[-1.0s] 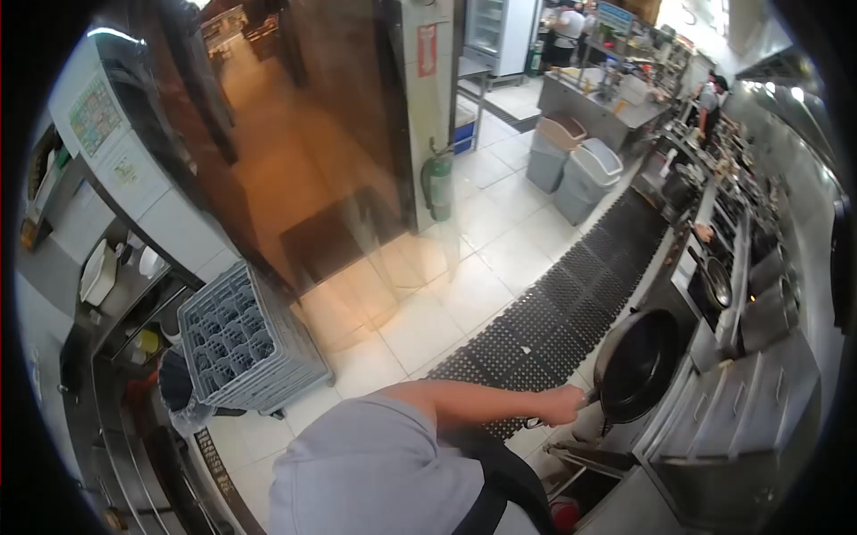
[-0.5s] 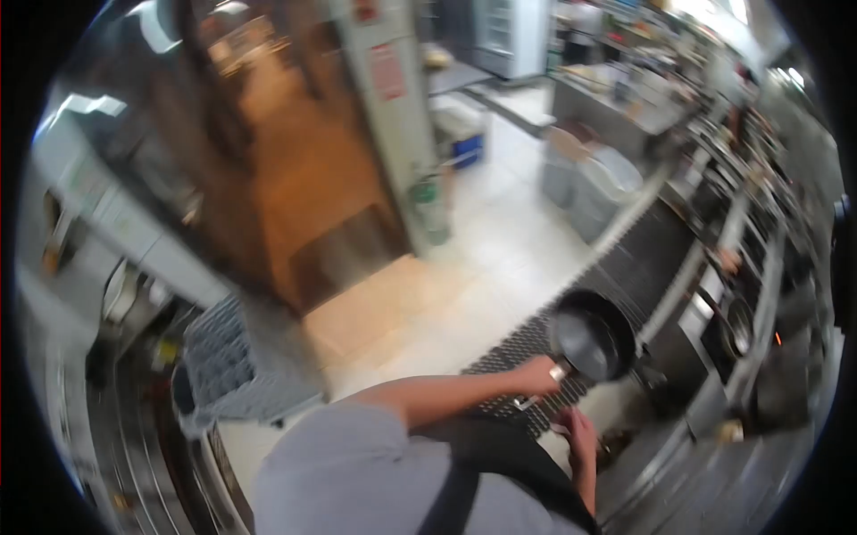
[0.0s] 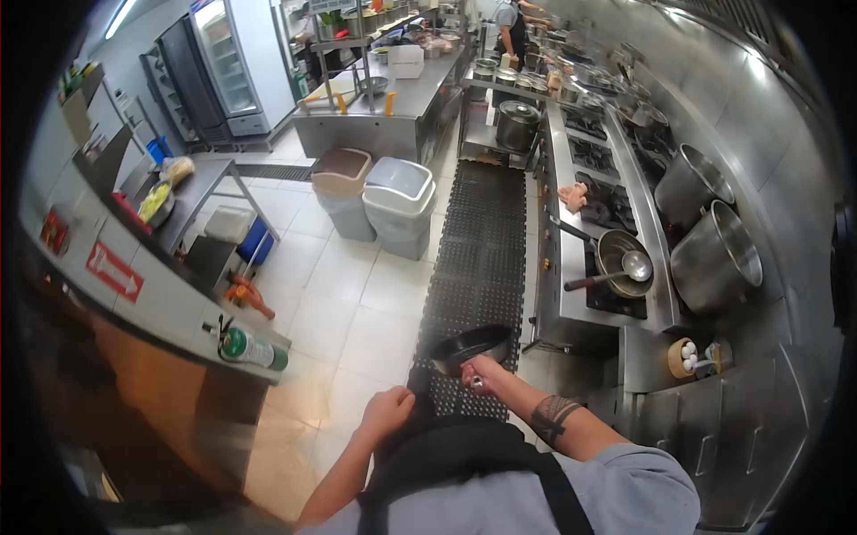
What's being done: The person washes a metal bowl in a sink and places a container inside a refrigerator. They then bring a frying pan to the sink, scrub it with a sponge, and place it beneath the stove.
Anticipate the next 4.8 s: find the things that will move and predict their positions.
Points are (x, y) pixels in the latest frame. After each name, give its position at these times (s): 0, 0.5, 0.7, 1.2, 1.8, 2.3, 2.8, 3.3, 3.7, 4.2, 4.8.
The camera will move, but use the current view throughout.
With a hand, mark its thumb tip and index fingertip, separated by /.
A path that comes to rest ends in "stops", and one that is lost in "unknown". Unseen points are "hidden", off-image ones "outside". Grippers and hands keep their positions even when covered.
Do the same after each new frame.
black frying pan with steel handle: (470, 348) (485, 177) (485, 181) (490, 189) (480, 167) (498, 168) (508, 185) (519, 224) (513, 209) (495, 168) (489, 152)
left hand: (414, 400)/(411, 400) (369, 270)/(367, 276) (367, 275)/(364, 280) (403, 265)/(398, 272) (402, 210)/(402, 214) (426, 213)/(427, 217) (432, 194)/(432, 199) (397, 211)/(396, 215) (405, 220)/(404, 224) (415, 202)/(415, 205) (493, 169)/(492, 173)
right hand: (461, 363)/(470, 363) (475, 233)/(479, 235) (479, 219)/(482, 222) (489, 213)/(491, 218) (480, 185)/(483, 184) (499, 188)/(502, 188) (505, 203)/(506, 203) (504, 242)/(504, 243) (506, 229)/(505, 230) (489, 189)/(490, 191) (487, 169)/(489, 170)

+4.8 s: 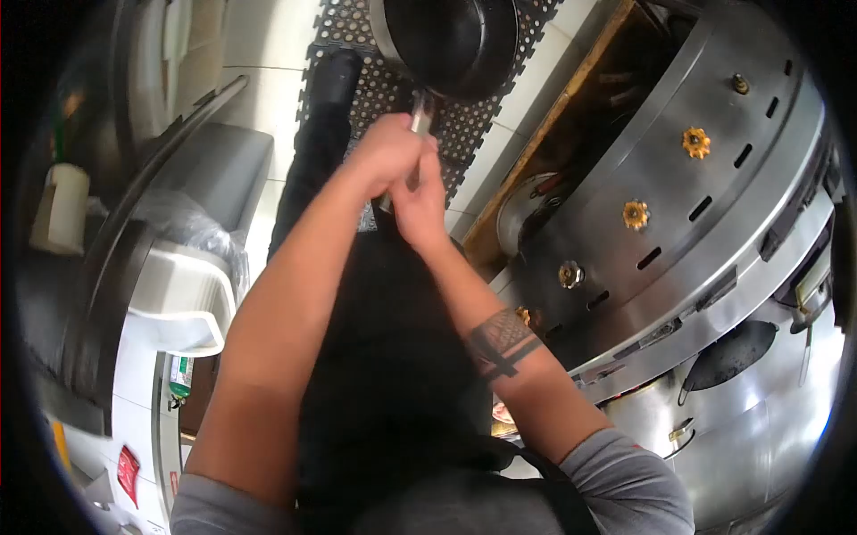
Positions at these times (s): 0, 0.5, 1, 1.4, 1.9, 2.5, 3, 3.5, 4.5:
black frying pan with steel handle: (446, 37) (430, 24) (448, 17) (451, 24) (516, 96) (528, 110) (553, 116) stops
stacked dark pans with wooden and black handles: hidden hidden hidden (561, 149) (566, 148) (568, 146) (559, 152) (532, 158) (532, 158)
left hand: (427, 134)/(421, 146) (397, 74)/(382, 76) (399, 60)/(385, 61) (394, 68)/(381, 67) (430, 102)/(422, 92) (465, 117)/(457, 106) (517, 121)/(544, 91) (219, 281)/(219, 278) (231, 414)/(229, 410)
right hand: (389, 172)/(404, 150) (552, 156)/(559, 175) (558, 155)/(549, 172) (577, 137)/(567, 129) (577, 146)/(576, 140) (511, 192)/(519, 175) (517, 156)/(504, 149) (453, 286)/(462, 256) (400, 403)/(403, 401)

